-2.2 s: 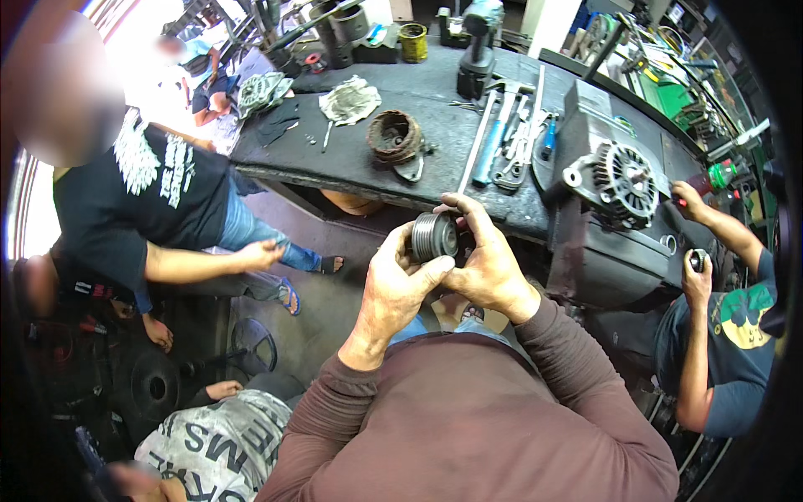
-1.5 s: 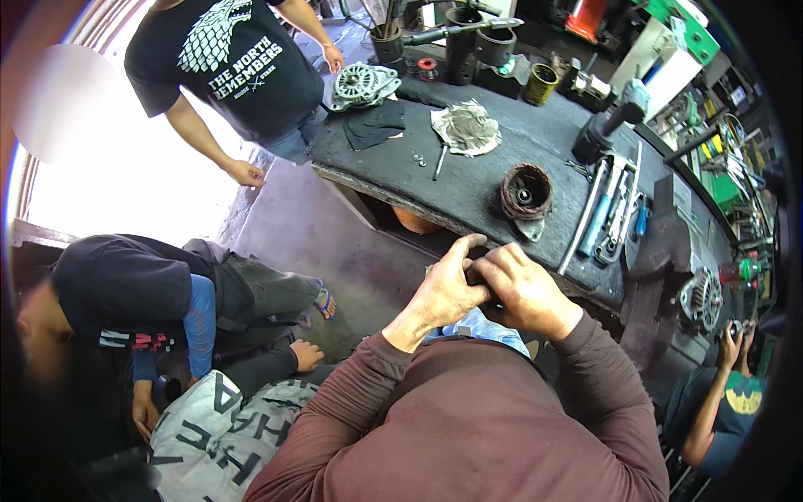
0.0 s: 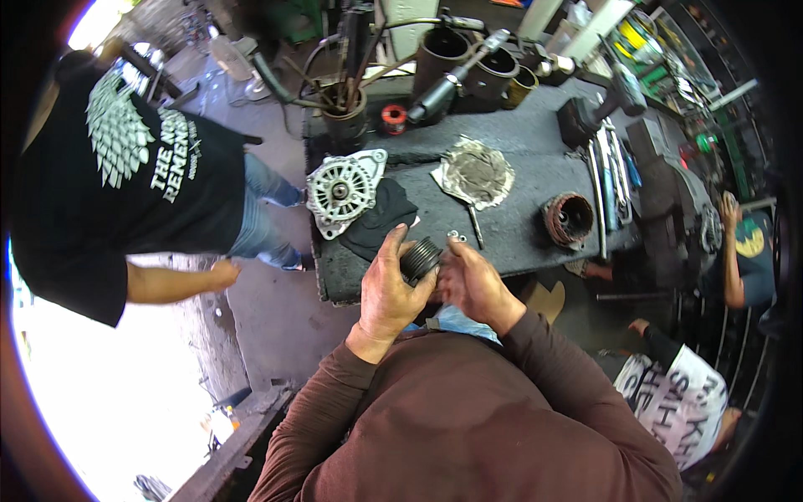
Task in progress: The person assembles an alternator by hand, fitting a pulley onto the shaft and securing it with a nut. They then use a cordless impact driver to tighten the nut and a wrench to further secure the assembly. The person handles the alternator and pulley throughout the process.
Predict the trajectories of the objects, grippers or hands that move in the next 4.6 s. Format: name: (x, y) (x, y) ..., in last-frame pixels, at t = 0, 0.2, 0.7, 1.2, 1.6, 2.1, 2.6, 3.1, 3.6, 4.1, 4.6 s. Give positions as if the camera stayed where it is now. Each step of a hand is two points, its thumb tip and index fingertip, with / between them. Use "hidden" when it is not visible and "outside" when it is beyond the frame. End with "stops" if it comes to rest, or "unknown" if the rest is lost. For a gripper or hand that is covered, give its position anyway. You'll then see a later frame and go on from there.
black ribbed pulley: (420, 260) (440, 260) (455, 278) (460, 276) (464, 274) (377, 231) (347, 198) (349, 196) (350, 198) (345, 207) (345, 195)
left hand: (434, 272)/(402, 226) (442, 272)/(424, 222) (458, 299)/(454, 239) (505, 322)/(529, 275) (479, 284)/(426, 240) (354, 248)/(340, 226) (321, 252)/(315, 233) (353, 226)/(336, 172) (357, 217)/(339, 170) (364, 224)/(346, 180) (359, 214)/(340, 168)
right hand: (447, 241)/(425, 256) (443, 256)/(438, 249) (590, 208)/(520, 206) (521, 226)/(458, 270) (496, 307)/(484, 238) (385, 254)/(370, 207) (353, 217)/(338, 171) (355, 220)/(354, 169) (349, 223)/(378, 178) (347, 225)/(347, 183) (345, 217)/(364, 177)

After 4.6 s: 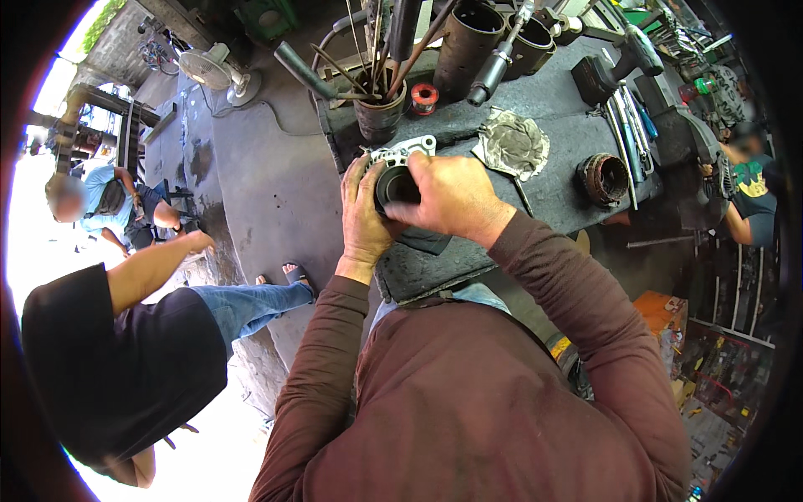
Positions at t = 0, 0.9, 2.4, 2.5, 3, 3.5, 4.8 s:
black ribbed pulley: (398, 191) (398, 195) (404, 193) (396, 195) (395, 195) (459, 236) (461, 241)
silver alternator: (397, 176) (398, 176) (401, 180) (395, 177) (394, 175) (427, 204) (437, 209)
left hand: (408, 206)/(381, 161) (415, 209)/(383, 162) (414, 208)/(386, 163) (414, 210)/(385, 165) (403, 202)/(382, 165) (426, 261)/(442, 214) (432, 248)/(432, 179)
right hand: (402, 214)/(414, 167) (402, 218)/(417, 166) (403, 209)/(433, 170) (388, 219)/(414, 172) (401, 218)/(394, 167) (450, 255)/(468, 217) (471, 236)/(463, 229)

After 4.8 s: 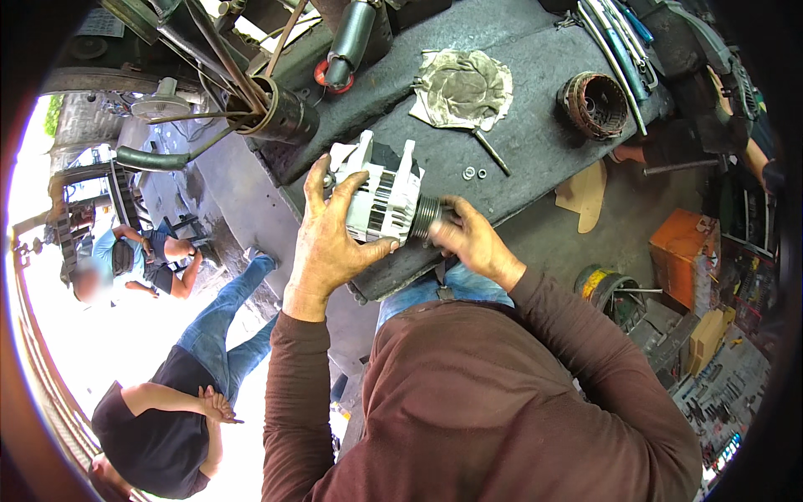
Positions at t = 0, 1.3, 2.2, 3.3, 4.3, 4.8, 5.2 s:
black ribbed pulley: (428, 220) (422, 212) (410, 222) hidden (433, 203) (446, 207) (457, 210)
silver alternator: (379, 201) (375, 195) (365, 201) (353, 201) (378, 197) (407, 197) (403, 196)
left hand: (386, 244)/(361, 171) (339, 174)/(348, 167) (332, 178)/(334, 175) (419, 233)/(420, 205) (358, 229)/(338, 186) (395, 248)/(357, 188) (393, 206)/(357, 167)
right hand: (433, 215)/(432, 201) (425, 188)/(419, 193) (418, 150)/(399, 157) (497, 231)/(492, 229) (422, 235)/(423, 193) (453, 238)/(441, 192) (441, 238)/(433, 191)

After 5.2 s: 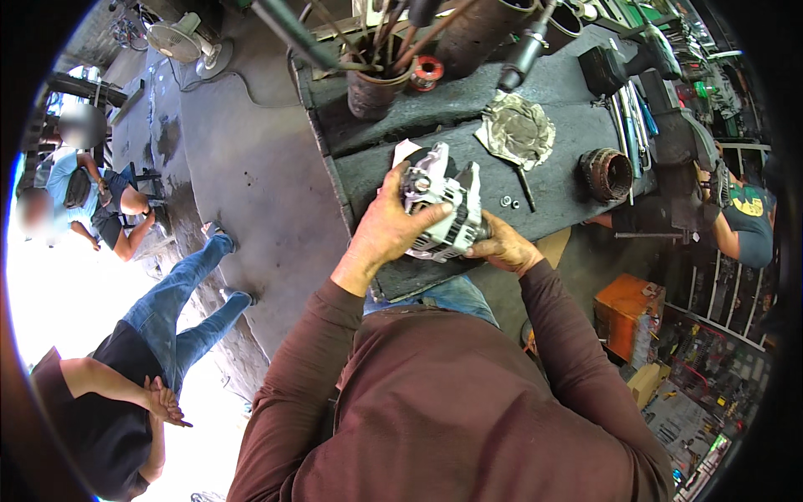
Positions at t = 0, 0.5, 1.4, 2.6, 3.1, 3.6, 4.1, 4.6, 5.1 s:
black ribbed pulley: (481, 231) (502, 239) (454, 205) (427, 213) (435, 206) (419, 204) (498, 245) (492, 242) (475, 245)
silver alternator: (440, 206) (448, 224) (421, 192) (432, 199) (437, 193) (426, 195) (495, 224) (497, 219) (484, 220)
black cloth: (432, 171) (432, 171) (432, 171) (432, 171) (432, 171) (437, 193) (509, 227) (523, 216) (523, 216)
left hand: (442, 211)/(405, 165) (392, 225)/(413, 198) (376, 201)/(386, 192) (438, 224)/(422, 174) (453, 212)/(427, 176) (436, 214)/(415, 173) (501, 255)/(500, 218) (494, 251)/(496, 214) (480, 256)/(477, 213)
right hand: (464, 252)/(456, 209) (497, 279)/(500, 214) (449, 230)/(451, 173) (521, 252)/(519, 239) (518, 265)/(518, 251) (437, 192)/(438, 178) (503, 234)/(504, 228) (600, 224)/(598, 221) (622, 182)/(623, 183)

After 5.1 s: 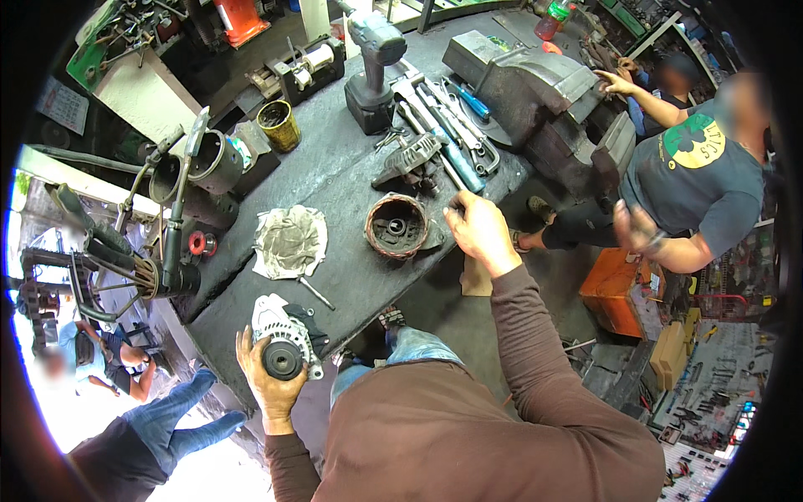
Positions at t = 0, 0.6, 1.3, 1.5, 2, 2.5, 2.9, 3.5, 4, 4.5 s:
black ribbed pulley: (282, 360) (283, 365) (274, 368) (273, 368) (275, 368) (286, 357) (289, 349) (292, 338) stops
cordless impact driver: (374, 72) (374, 72) (374, 72) (374, 72) (374, 72) (395, 62) (439, 42) (443, 345) (388, 353) (374, 346)
dark metal socket wrench: (488, 72) (488, 72) (480, 56) (480, 60) (469, 70) (436, 76) (406, 82) (360, 96) stops
left hand: (301, 364)/(268, 338) (308, 360)/(267, 344) (299, 363)/(260, 347) (299, 364)/(259, 348) (299, 364)/(260, 347) (305, 354)/(268, 335) (308, 349)/(268, 329) (311, 352)/(265, 318) stops
right hand: (445, 210)/(455, 206) (470, 120)/(469, 117) (477, 66)/(481, 63) (476, 70)/(480, 67) (466, 82)/(467, 77) (379, 51)/(392, 42) (421, 7)/(423, 2) (433, 365)/(431, 335) (381, 374)/(369, 343) (367, 373)/(357, 340)

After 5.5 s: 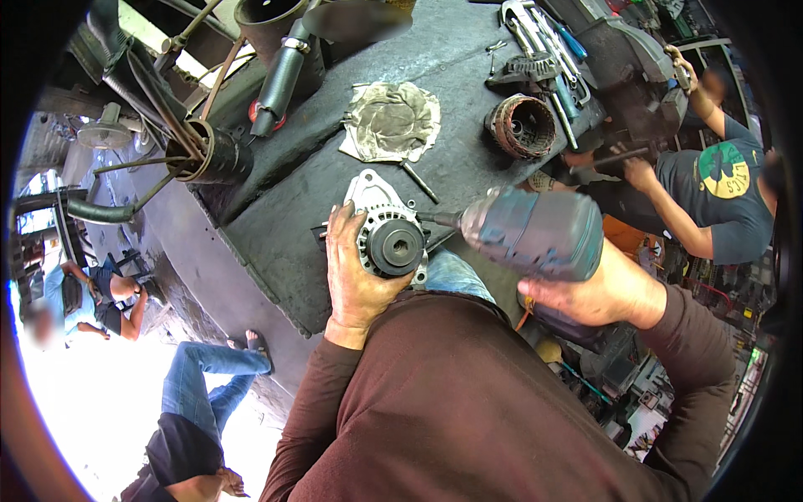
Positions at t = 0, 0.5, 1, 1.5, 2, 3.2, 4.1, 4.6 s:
black ribbed pulley: (398, 246) (398, 245) (397, 247) (397, 246) (397, 250) (409, 235) stops
cordless impact driver: (542, 245) (537, 214) (539, 218) (535, 219) (538, 224) (506, 191) (485, 179) (498, 159)
left hand: (410, 263)/(362, 212) (409, 263)/(368, 211) (407, 263)/(366, 213) (408, 263)/(363, 211) (408, 267)/(376, 221) (418, 258)/(355, 204) (419, 259)/(359, 202) (420, 250)/(335, 215)
right hand: (527, 290)/(509, 248) (533, 256)/(517, 216) (533, 265)/(521, 226) (533, 259)/(502, 208) (530, 269)/(489, 226) (490, 257)/(468, 206) (487, 235)/(420, 208) (503, 231)/(460, 175)

